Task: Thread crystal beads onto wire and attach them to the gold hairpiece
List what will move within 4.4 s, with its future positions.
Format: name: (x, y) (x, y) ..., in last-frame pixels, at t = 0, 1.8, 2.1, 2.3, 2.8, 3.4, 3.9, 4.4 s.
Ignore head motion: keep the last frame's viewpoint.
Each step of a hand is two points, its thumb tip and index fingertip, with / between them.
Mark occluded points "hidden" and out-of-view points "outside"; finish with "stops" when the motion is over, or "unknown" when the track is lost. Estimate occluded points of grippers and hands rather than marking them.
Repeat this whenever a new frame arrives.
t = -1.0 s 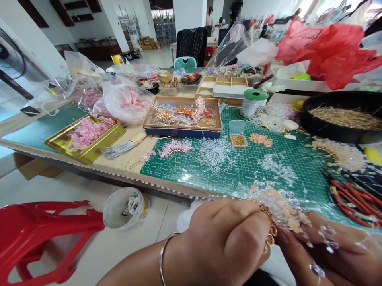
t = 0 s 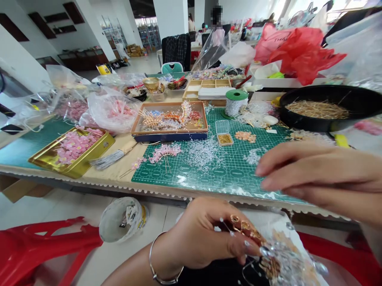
gold hairpiece with crystal beads: (275, 253) (261, 241) (262, 238) (261, 236) (258, 234) (264, 231) (279, 181) (350, 86)
red-handled cutting pliers: (322, 177) (322, 177) (322, 177) (322, 177) (322, 177) (322, 177) (332, 170) (381, 152)
left hand: (273, 255)/(252, 254) (250, 235)/(245, 223) (261, 235)/(243, 223) (259, 233)/(241, 211) (256, 225)/(234, 206) (264, 225)/(237, 204) (275, 172)/(255, 160) (341, 98)/(348, 106)

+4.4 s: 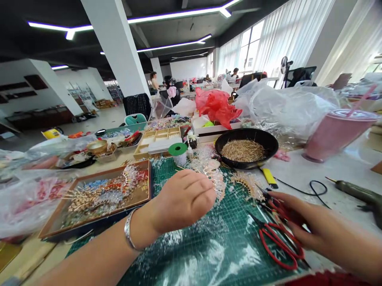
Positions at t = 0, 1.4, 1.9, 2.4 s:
gold hairpiece with crystal beads: (214, 181) (247, 135) (239, 142) outside
red-handled cutting pliers: (282, 208) (263, 147) (270, 181) (281, 235)
left hand: (209, 197)/(217, 202) (245, 133)/(245, 137) (231, 140)/(226, 137) outside/(200, 274)
right hand: (284, 217)/(266, 197) (254, 147)/(258, 144) unknown

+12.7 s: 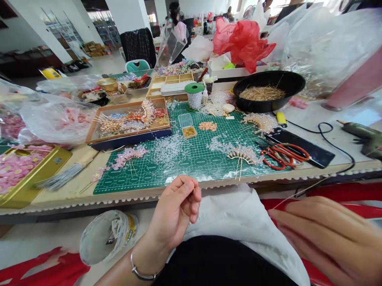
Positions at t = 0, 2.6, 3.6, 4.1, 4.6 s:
red-handled cutting pliers: (285, 149) (285, 149) hidden hidden (302, 177)
thin gold wire: (286, 199) hidden (312, 181) (305, 180) hidden
left hand: (195, 181)/(195, 187) (265, 184)/(248, 186) (267, 195)/(256, 201) (269, 210)/(258, 213) (267, 206)/(256, 210)
right hand: (283, 228)/(260, 217) (239, 214)/(234, 201) unknown

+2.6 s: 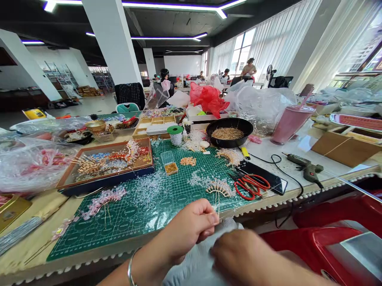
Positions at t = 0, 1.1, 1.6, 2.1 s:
red-handled cutting pliers: (251, 178) hidden hidden (262, 206)
left hand: (222, 219)/(212, 222) (231, 228)/(224, 236) (236, 245)/(228, 250) (232, 240)/(225, 246)

